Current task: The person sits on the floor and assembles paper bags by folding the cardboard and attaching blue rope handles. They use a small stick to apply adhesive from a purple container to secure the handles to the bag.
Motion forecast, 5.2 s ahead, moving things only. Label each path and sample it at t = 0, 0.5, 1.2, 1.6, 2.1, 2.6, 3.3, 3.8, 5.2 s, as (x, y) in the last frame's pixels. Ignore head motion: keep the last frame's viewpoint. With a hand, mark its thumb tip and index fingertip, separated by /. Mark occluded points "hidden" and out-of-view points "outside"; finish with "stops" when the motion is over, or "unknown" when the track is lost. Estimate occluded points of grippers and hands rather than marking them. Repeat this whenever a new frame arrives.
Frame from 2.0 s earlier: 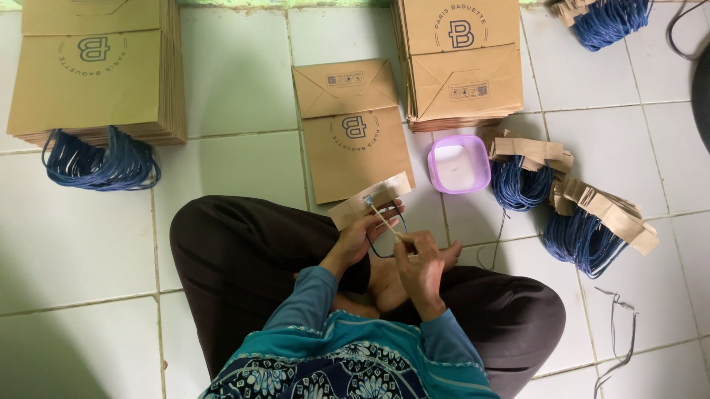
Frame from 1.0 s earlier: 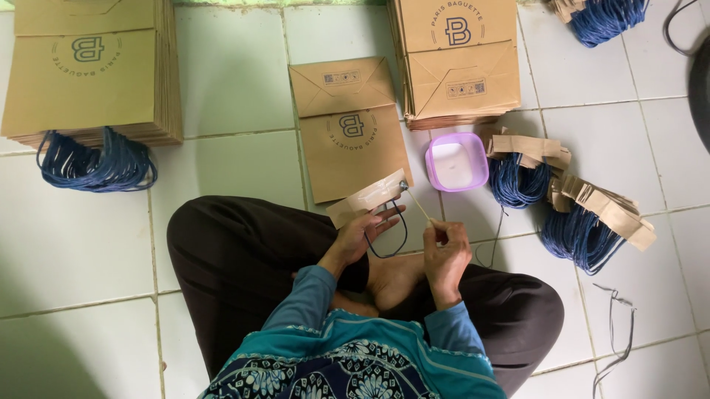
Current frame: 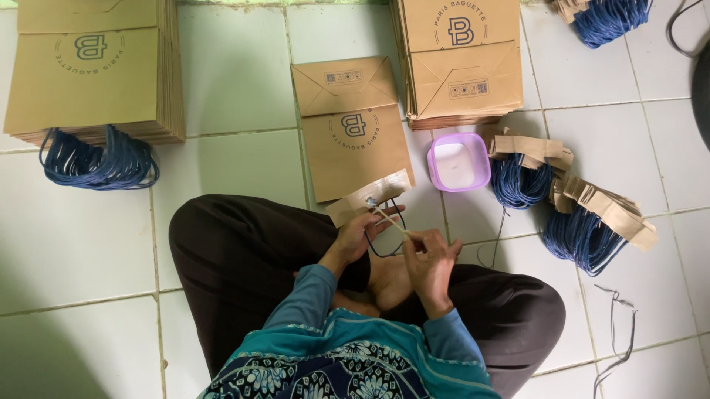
thin glue stick with blue tip: (389, 218) (390, 219) (413, 215) (435, 203) (394, 214) (396, 214) (372, 221) (379, 214) (379, 214)
left hand: (382, 218)/(387, 188) (380, 218)/(386, 189) (380, 218)/(392, 188) (382, 219)/(392, 193) (384, 230)/(391, 192) (385, 231)/(391, 191) (387, 226)/(393, 197) (385, 223)/(393, 203) (391, 221)/(401, 211)
right hand: (407, 236)/(408, 235) (402, 240)/(403, 234) (428, 232)/(430, 233) (450, 228)/(450, 226) (416, 235)/(414, 232) (415, 236)/(414, 234) (386, 241)/(386, 242) (402, 235)/(399, 234) (403, 226)/(402, 224)

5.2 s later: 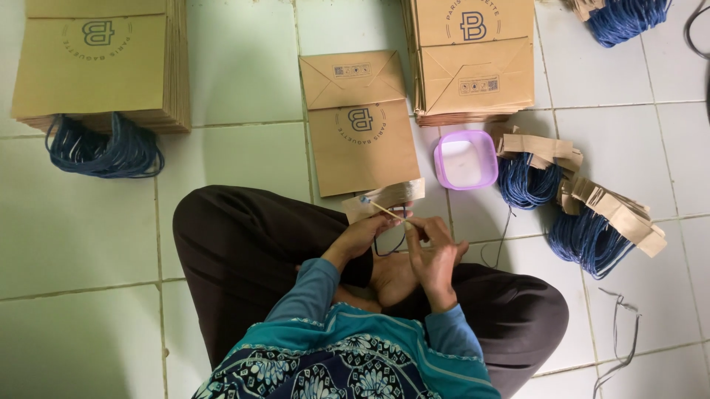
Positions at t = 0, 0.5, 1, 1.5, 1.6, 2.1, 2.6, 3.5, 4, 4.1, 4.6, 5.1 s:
thin glue stick with blue tip: (385, 209) (385, 215) (384, 216) (371, 220) (379, 219) (382, 219) (400, 213) (415, 208) (374, 217) (389, 212) (393, 206) (416, 203)
left hand: (396, 218)/(406, 207) (399, 222)/(406, 206) (399, 224)/(407, 205) (401, 223)/(405, 203) (402, 225)/(407, 203) (403, 224)/(409, 214) (391, 230)/(406, 198) (389, 229)/(402, 189) (390, 226)/(406, 192) stops
right hand: (409, 223)/(407, 221) (412, 225)/(410, 223) (408, 225)/(408, 222) (395, 228)/(392, 226) (405, 225)/(403, 225) (403, 227)/(405, 226) (422, 224)/(423, 225) (435, 223)/(436, 224) (392, 230)/(395, 228) (409, 224)/(413, 224) (409, 227)/(409, 226) (434, 221)/(436, 219)

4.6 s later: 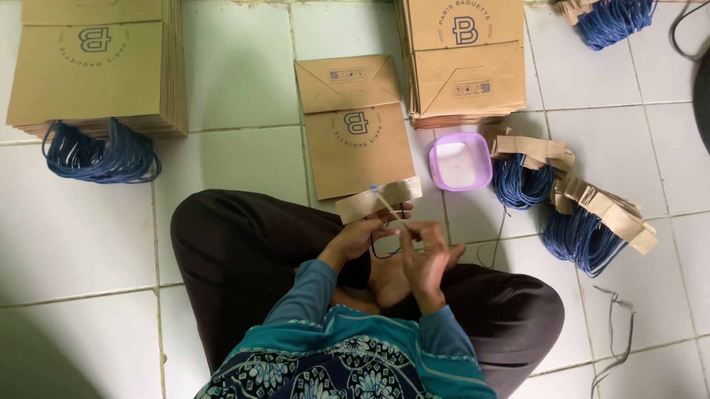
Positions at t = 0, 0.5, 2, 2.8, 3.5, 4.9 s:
thin glue stick with blue tip: (388, 207) (411, 203) (463, 178) stops
blue rope handle with paper strip: (380, 204) (379, 202) (374, 201) (380, 192) (414, 208) (373, 214)
left hand: (388, 229)/(402, 197) (383, 231)/(402, 196) (386, 224)/(396, 190) (366, 201)/(372, 194) (355, 179)/(355, 178) (358, 185)/(358, 184)
right hand: (405, 228)/(405, 226) (429, 221)/(431, 219) (399, 210)/(401, 206) (400, 212)/(404, 206) (435, 226)/(439, 224) (389, 196)/(391, 193)

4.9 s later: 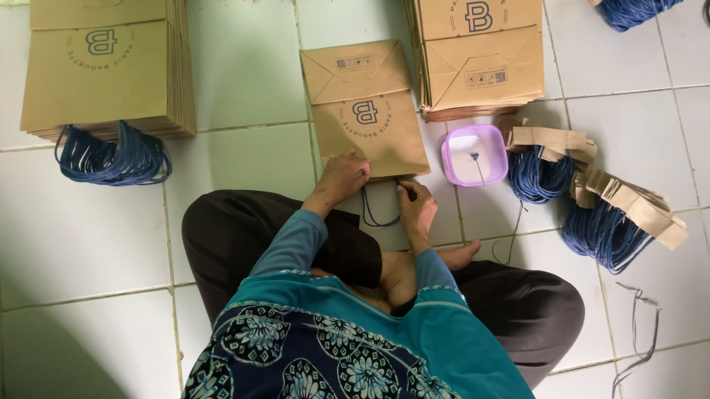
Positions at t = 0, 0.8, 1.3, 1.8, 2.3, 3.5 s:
blue rope handle with paper strip: (383, 206) (382, 207) (380, 198) (369, 157) (364, 155) (364, 193)
brown Paris Baguette paper bag: (363, 111) (363, 114) (362, 109) (358, 125) (356, 124) (359, 100)
left hand: (367, 177)/(367, 176) (362, 187)/(370, 182) (357, 173)/(364, 166) (339, 170)/(349, 161) (333, 162)/(338, 161) (337, 166)/(353, 147)
right hand: (399, 188)/(402, 184) (398, 188)/(400, 185) (401, 172)/(402, 169) (391, 169)/(389, 163) (390, 162)/(389, 161) (386, 168)/(376, 157)

